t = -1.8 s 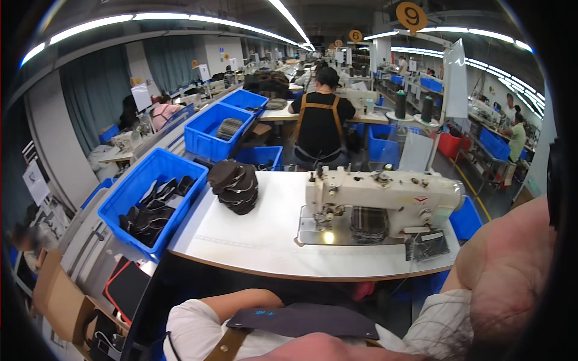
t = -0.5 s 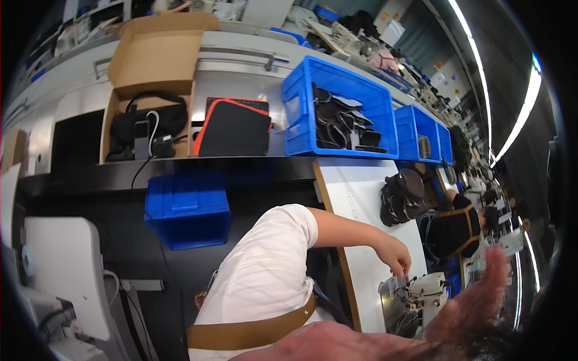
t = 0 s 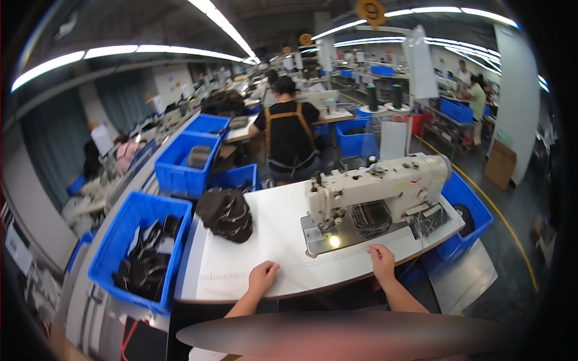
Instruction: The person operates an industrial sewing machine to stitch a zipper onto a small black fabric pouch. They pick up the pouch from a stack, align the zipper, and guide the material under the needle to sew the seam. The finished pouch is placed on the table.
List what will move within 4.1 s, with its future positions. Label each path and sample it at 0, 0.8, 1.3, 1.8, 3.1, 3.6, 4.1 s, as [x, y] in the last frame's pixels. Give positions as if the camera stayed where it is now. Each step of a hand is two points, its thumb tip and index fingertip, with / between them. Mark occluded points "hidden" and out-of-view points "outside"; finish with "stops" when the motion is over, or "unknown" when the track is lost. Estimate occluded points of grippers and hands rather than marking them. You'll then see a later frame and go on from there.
plaid fabric panel: [372, 214] [372, 214] [373, 215] [379, 213] [320, 255] stops
right hand: [372, 250]/[370, 248] [365, 252]/[364, 249] [375, 218]/[375, 211] [378, 221]/[379, 219] unknown

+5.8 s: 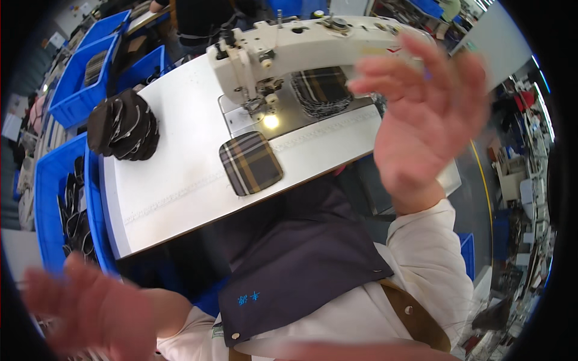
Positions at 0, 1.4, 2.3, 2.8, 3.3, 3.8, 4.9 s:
black zippered pouch piece: [103, 127] [103, 127] [87, 124] [252, 180] [252, 209] [259, 217] [247, 204]
right hand: [395, 145]/[425, 59] [450, 187]/[475, 161] [297, 153]/[296, 151] [253, 178]/[241, 172] [266, 213]/[255, 205] [258, 203]/[259, 208] [266, 209]/[262, 215]

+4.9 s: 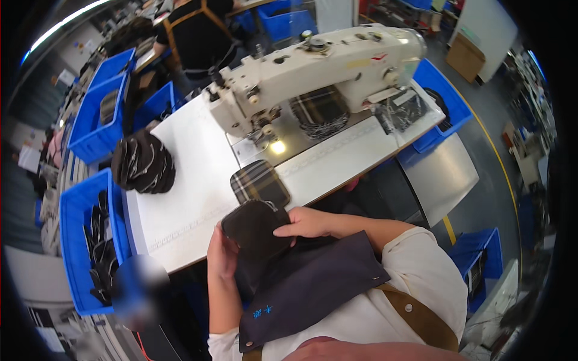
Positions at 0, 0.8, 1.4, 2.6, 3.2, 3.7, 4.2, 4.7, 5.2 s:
black zippered pouch piece: [255, 231] [249, 193] [247, 197] [247, 194] [248, 194] [247, 195] [248, 194] [246, 190] [243, 173]
left hand: [218, 226]/[228, 216] [241, 163]/[242, 166] [248, 169]/[245, 166] [247, 165]/[243, 162] [246, 166]/[242, 163] [246, 167]/[241, 163] [247, 165]/[242, 161] [247, 157]/[244, 152] [243, 138]/[244, 127]
right hand: [273, 233]/[271, 239] [274, 190]/[265, 177] [278, 194]/[267, 189] [282, 197]/[274, 189] [283, 198]/[274, 190] [284, 201]/[276, 192] [284, 199]/[275, 191] [281, 190]/[271, 182] [278, 168]/[266, 161]

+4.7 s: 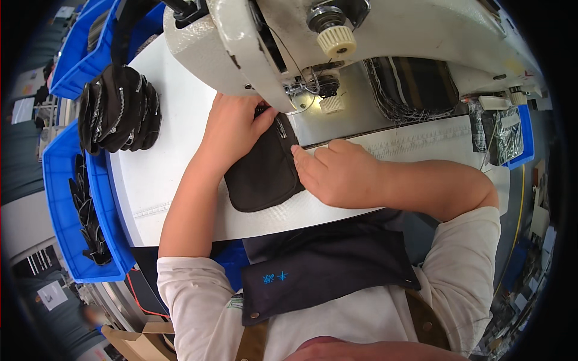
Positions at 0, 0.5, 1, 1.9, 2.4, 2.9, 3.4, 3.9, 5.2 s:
black zippered pouch piece: [264, 164] [263, 131] [264, 127] [258, 117] [255, 113] [255, 108] [251, 105] [250, 101] [243, 94]
left hand: [273, 109]/[269, 99] [272, 76]/[276, 59] [261, 84]/[259, 64] [286, 153]/[293, 117] [283, 139]/[287, 105] [282, 132]/[282, 110] [283, 122]/[286, 99] [277, 113]/[280, 101] [276, 108]/[276, 100]
right hand: [317, 175]/[305, 161] [319, 137]/[303, 122] [312, 139]/[306, 123] [320, 147]/[321, 141] [318, 143]/[317, 134] [317, 145]/[311, 137] [309, 141]/[301, 127] [311, 140]/[295, 123] [302, 132]/[292, 114]

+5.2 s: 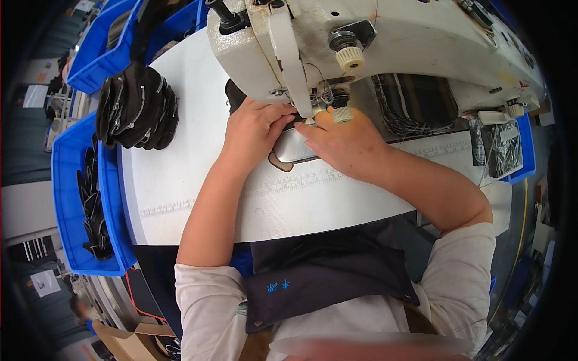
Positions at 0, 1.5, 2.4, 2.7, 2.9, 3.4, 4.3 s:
black zippered pouch piece: [258, 105] [252, 114] [254, 114] [250, 111] stops
left hand: [288, 120]/[289, 113] [272, 138]/[276, 112] [270, 131]/[271, 105] [275, 135]/[280, 116] [276, 129]/[283, 116] [275, 127]/[280, 119] [278, 133]/[294, 119]
right hand: [311, 143]/[303, 127] [301, 158]/[290, 127] [304, 146]/[294, 130] [304, 145]/[298, 128] [297, 154]/[306, 134] [296, 153]/[311, 137] [299, 161]/[304, 138]

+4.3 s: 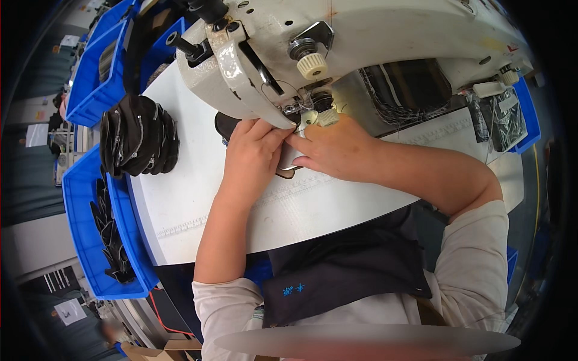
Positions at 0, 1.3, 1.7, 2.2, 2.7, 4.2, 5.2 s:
black zippered pouch piece: [244, 127] [245, 125] [243, 126] [244, 131] [242, 134] [249, 138] [257, 142]
left hand: [276, 141]/[290, 125] [280, 146]/[288, 133] [281, 138]/[292, 120] [281, 137]/[289, 120] [281, 136]/[290, 116] [292, 137]/[293, 123] [288, 163]/[298, 129]
right hand: [302, 165]/[303, 142] [301, 163]/[301, 138] [306, 164]/[307, 147] [304, 164]/[310, 150] [317, 153]/[311, 143] [326, 153]/[318, 146] [322, 168]/[309, 156]

